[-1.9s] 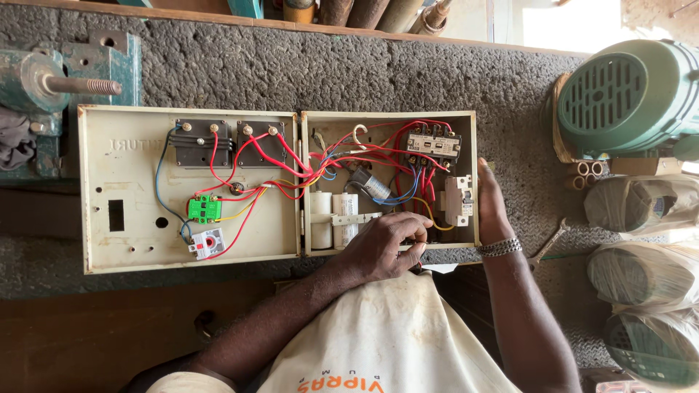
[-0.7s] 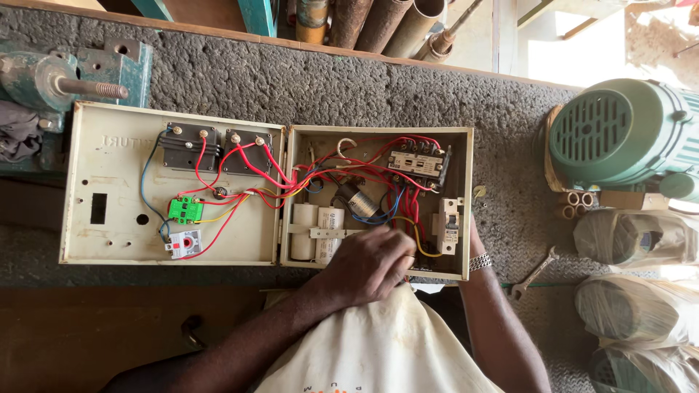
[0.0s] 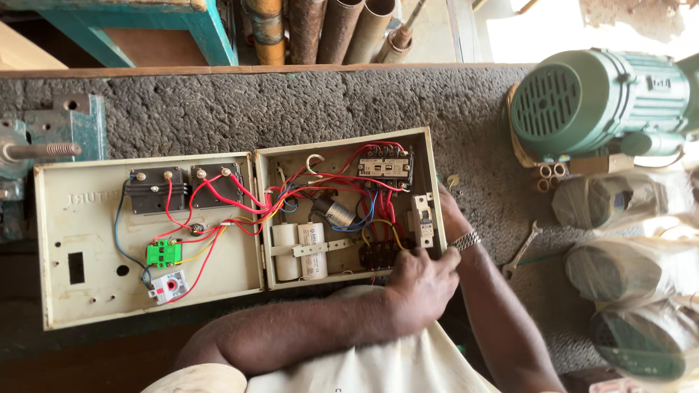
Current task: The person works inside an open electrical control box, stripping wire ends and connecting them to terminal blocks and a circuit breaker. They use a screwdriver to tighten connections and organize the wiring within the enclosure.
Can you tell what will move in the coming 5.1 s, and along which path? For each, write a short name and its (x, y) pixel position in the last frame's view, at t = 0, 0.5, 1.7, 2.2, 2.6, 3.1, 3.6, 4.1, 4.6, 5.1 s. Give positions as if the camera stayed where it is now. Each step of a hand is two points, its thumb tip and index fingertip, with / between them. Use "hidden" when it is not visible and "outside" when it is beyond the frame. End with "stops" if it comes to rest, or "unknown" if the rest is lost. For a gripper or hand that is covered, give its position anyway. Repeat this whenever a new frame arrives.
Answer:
left hand: (439, 288)/(437, 280) (442, 275)/(436, 275) (447, 277)/(442, 273) (446, 279)/(440, 275) (448, 279)/(442, 273) (445, 280)/(437, 277) (443, 282)/(437, 278) (441, 279)/(435, 273) (441, 276)/(434, 273) (386, 203)/(386, 205)
right hand: (424, 187)/(417, 184) (419, 190)/(410, 184) (416, 217)/(409, 207) (416, 217)/(408, 205) (429, 204)/(421, 192) (435, 203)/(427, 190) (441, 185)/(423, 186) (443, 184)/(423, 187) (433, 190)/(422, 181) (432, 194)/(423, 186)

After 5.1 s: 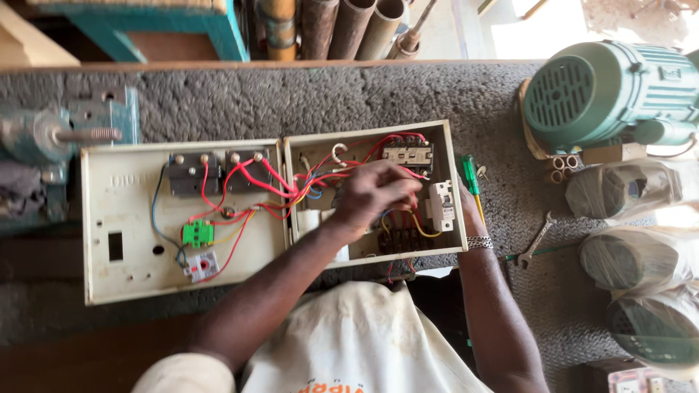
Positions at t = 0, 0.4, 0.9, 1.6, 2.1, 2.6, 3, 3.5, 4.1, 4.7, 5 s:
beige electrical control box with hinged door: (289, 207) (285, 197) (285, 198) (284, 194) (287, 194) stops
black and white contactor block: (407, 156) (407, 156) (407, 156) (422, 151) (421, 155) (422, 153) (421, 152) (419, 156) stops
left hand: (412, 185)/(412, 187) (395, 149)/(394, 151) (358, 101)/(353, 83) (423, 177)/(448, 136) (418, 166)/(439, 149) (419, 161)/(440, 149) (422, 168)/(442, 149) (420, 170)/(439, 151) (419, 177)/(438, 154) stops
right hand: (450, 181)/(440, 173) (457, 164)/(438, 167) (451, 169)/(433, 168) (453, 162)/(434, 159) (452, 164)/(441, 153) (449, 166)/(441, 156) (447, 166)/(440, 158) (442, 173)/(438, 159) (444, 169)/(434, 161) stops

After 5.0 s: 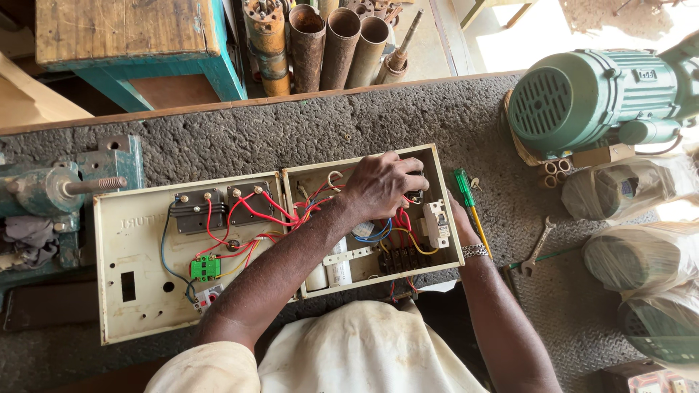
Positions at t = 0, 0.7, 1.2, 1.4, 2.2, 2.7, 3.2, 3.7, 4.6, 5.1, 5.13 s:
black and white contactor block: (410, 187) (409, 184) (411, 180) (412, 178) (415, 172) (399, 174) (400, 173) (404, 172) stops
left hand: (408, 207)/(423, 187) (406, 205)/(420, 179) (413, 181)/(422, 176) (409, 181)/(424, 168) (422, 181)/(428, 143) (343, 128)/(343, 123) (341, 119)/(342, 123) (349, 98)/(348, 95) (365, 218)/(364, 220) (368, 250)/(367, 252) (365, 257)/(365, 258)
right hand: (439, 189)/(426, 188) (428, 200)/(422, 193) (436, 189)/(423, 184) (443, 178)/(422, 188) (428, 168)/(413, 179) (426, 172)/(412, 182) (430, 170)/(412, 179) (435, 169)/(415, 177) (427, 173)/(411, 180) stops

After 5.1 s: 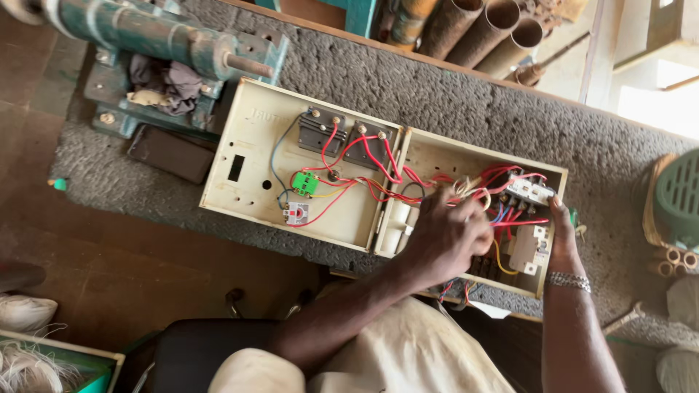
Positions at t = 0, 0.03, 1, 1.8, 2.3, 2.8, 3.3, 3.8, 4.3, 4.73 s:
beige electrical control box with hinged door: (389, 191) (390, 191) (381, 189) (391, 194) (387, 197) (392, 196) (408, 190) (440, 185) (435, 186) (431, 187)
left hand: (477, 243)/(476, 244) (471, 248)/(471, 249) (454, 229)/(452, 230) (527, 260)/(525, 257) (520, 249)/(515, 255) (545, 237)/(544, 232) (543, 225)/(550, 219) (546, 217)/(550, 214) (534, 227)/(531, 225) (526, 222)/(527, 215)
right hand: (555, 199)/(530, 195) (556, 200)/(532, 195) (558, 205)/(529, 201) (566, 204)/(529, 197) (558, 206)/(523, 203) (563, 206)/(528, 202) (563, 199)/(521, 205) stops

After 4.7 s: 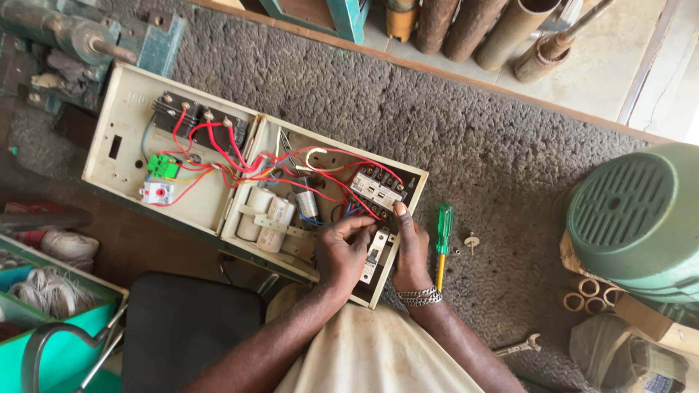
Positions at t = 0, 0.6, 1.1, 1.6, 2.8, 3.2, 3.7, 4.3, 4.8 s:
beige electrical control box with hinged door: (241, 178) (244, 174) (245, 175) (243, 179) (258, 176) (253, 177) (248, 173) stops
left hand: (368, 228)/(372, 221) (369, 231)/(359, 233) (366, 241)/(374, 227) (362, 245)/(365, 237) (370, 227)/(368, 225) (377, 227)/(376, 226) (376, 225)/(370, 232) (376, 219)/(367, 226) (367, 226)/(368, 225)
right hand: (403, 207)/(384, 213) (402, 208)/(385, 215) (403, 209)/(386, 214) (403, 210)/(387, 211) (405, 199)/(390, 194) (405, 203)/(389, 194) (405, 206)/(390, 200) (403, 204)/(389, 201) (400, 205)/(384, 198)

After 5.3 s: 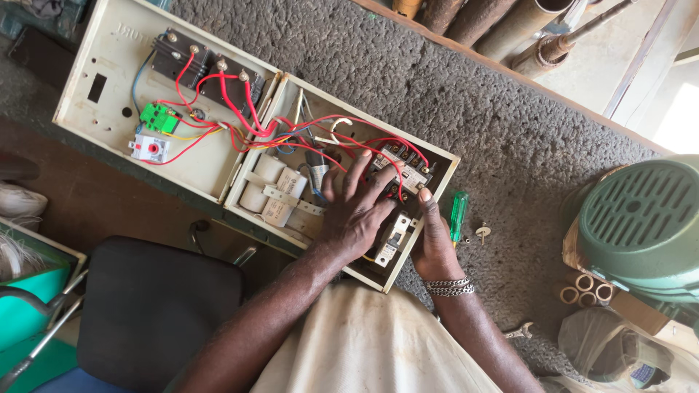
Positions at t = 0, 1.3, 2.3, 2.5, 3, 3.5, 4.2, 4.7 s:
left hand: (390, 209)/(386, 210) (368, 239)/(374, 232) (361, 223)/(356, 217) (357, 230)/(352, 222) (352, 234)/(353, 216) (376, 215)/(375, 212) (399, 206)/(396, 205) (398, 208)/(392, 208)

